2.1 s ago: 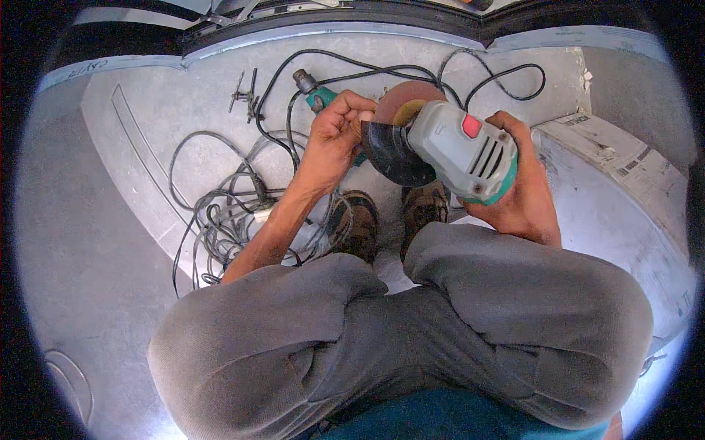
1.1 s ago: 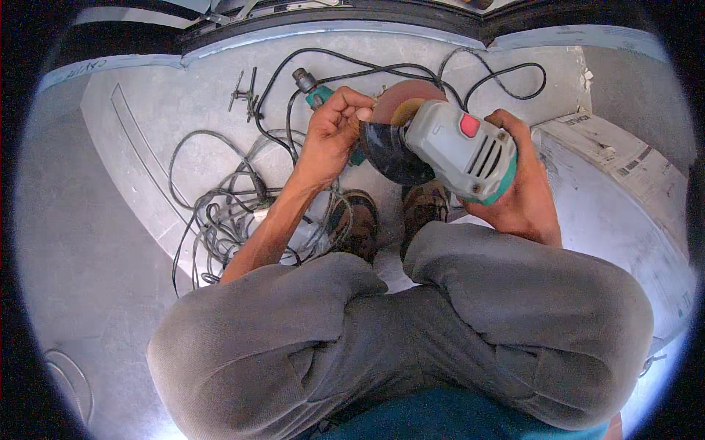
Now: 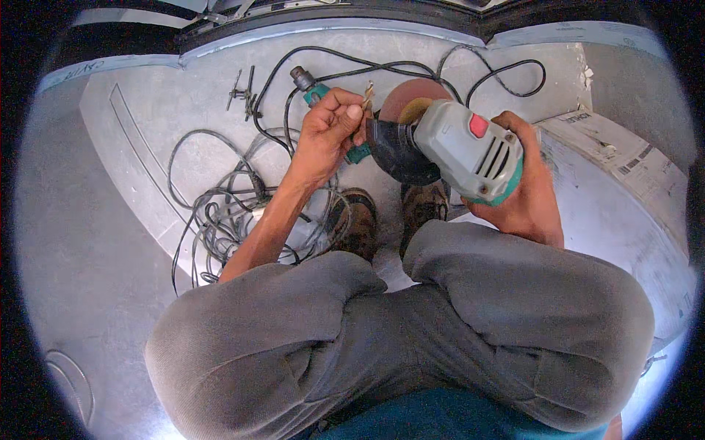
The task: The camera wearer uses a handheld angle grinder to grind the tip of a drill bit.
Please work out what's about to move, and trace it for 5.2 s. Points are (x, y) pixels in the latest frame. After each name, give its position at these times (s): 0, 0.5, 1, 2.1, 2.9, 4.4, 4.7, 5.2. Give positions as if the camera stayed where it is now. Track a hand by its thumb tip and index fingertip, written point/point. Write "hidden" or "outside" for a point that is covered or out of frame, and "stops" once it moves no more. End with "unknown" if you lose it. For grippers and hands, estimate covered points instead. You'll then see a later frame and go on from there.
left hand: (357, 106)/(364, 103) (363, 110)/(367, 107) (365, 117)/(371, 110) (354, 108)/(357, 104) (361, 111)/(373, 113) (367, 122)/(380, 115) (366, 130)/(380, 121) (360, 107)/(371, 109)

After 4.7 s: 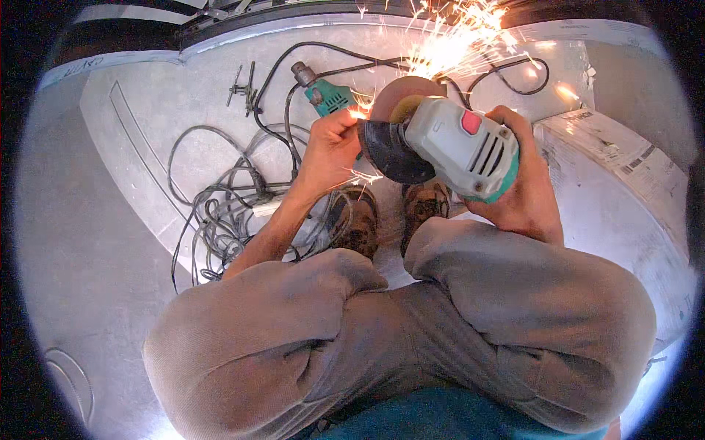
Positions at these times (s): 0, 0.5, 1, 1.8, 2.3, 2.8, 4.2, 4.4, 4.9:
left hand: (366, 126)/(381, 117) (361, 103)/(371, 105) (364, 109)/(369, 105) unknown

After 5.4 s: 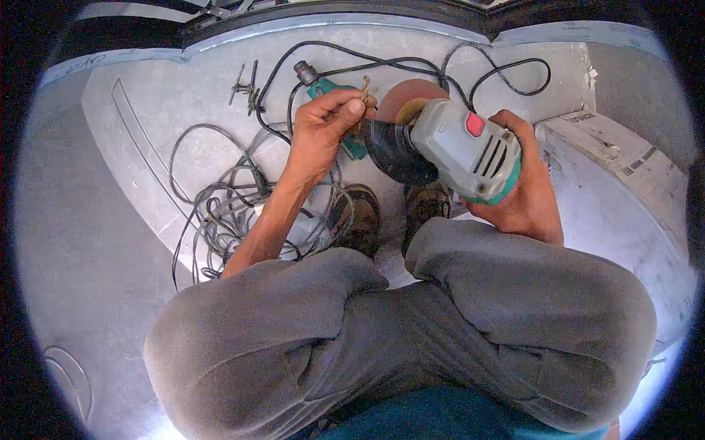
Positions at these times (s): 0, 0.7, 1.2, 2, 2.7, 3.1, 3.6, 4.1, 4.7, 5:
gold twist drill bit: (365, 90) (370, 92) (368, 92) (368, 99) (372, 93) (370, 92) (379, 94) stops

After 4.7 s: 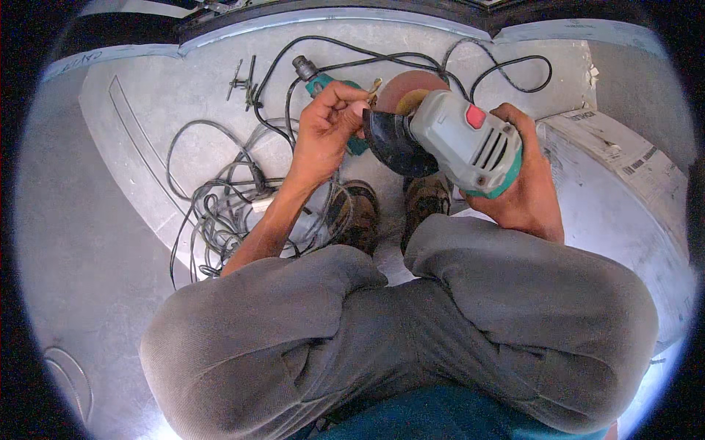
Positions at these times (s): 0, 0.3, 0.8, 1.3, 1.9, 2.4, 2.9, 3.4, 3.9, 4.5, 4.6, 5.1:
gold twist drill bit: (373, 90) (374, 91) (362, 95) (370, 94) (373, 93) (370, 93) (369, 93) (371, 92) (372, 92) (358, 86) stops

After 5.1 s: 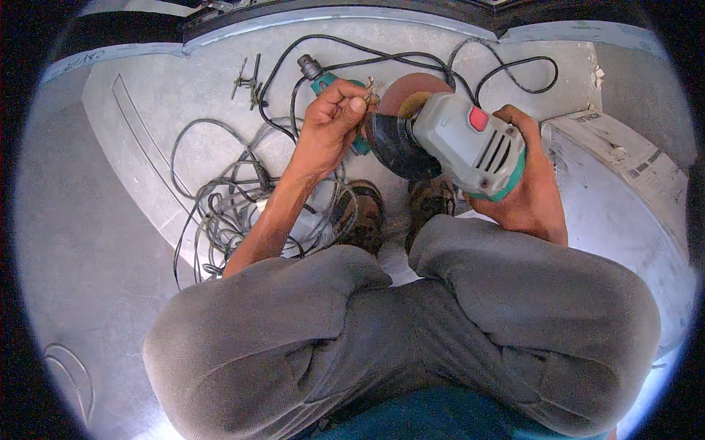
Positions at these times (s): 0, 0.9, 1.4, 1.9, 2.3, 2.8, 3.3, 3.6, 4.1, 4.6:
gold twist drill bit: (369, 90) (375, 89) (374, 88) (375, 87) (378, 89) stops
left hand: (360, 100)/(367, 96) (368, 104)/(364, 94) (367, 105)/(364, 97) (368, 104)/(364, 97) (369, 107)/(371, 97) (371, 107)/(376, 100) (372, 113)/(376, 102) (371, 118)/(376, 104) (374, 107)/(378, 99) (375, 114)/(380, 104)

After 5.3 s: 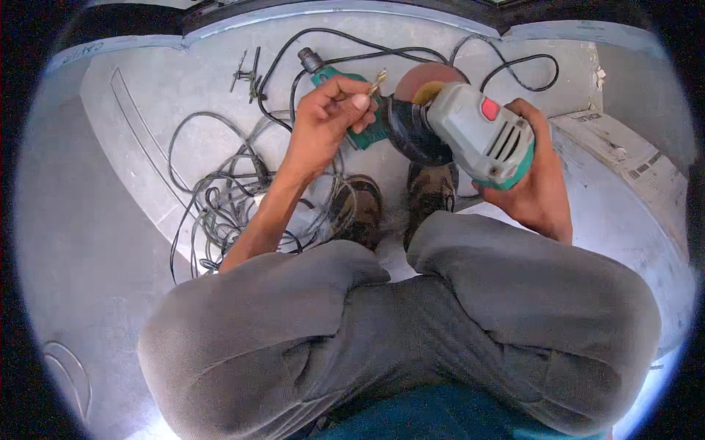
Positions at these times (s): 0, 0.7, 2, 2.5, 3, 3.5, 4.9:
gray and teal angle grinder: (467, 126) (455, 129) (453, 129) (451, 129) (456, 124) (454, 128) (451, 132)
right hand: (482, 180)/(512, 102) (472, 180)/(502, 106) (470, 179)/(499, 106) (470, 177)/(497, 107) (477, 180)/(506, 105) (476, 182)/(501, 108) (469, 181)/(498, 110)

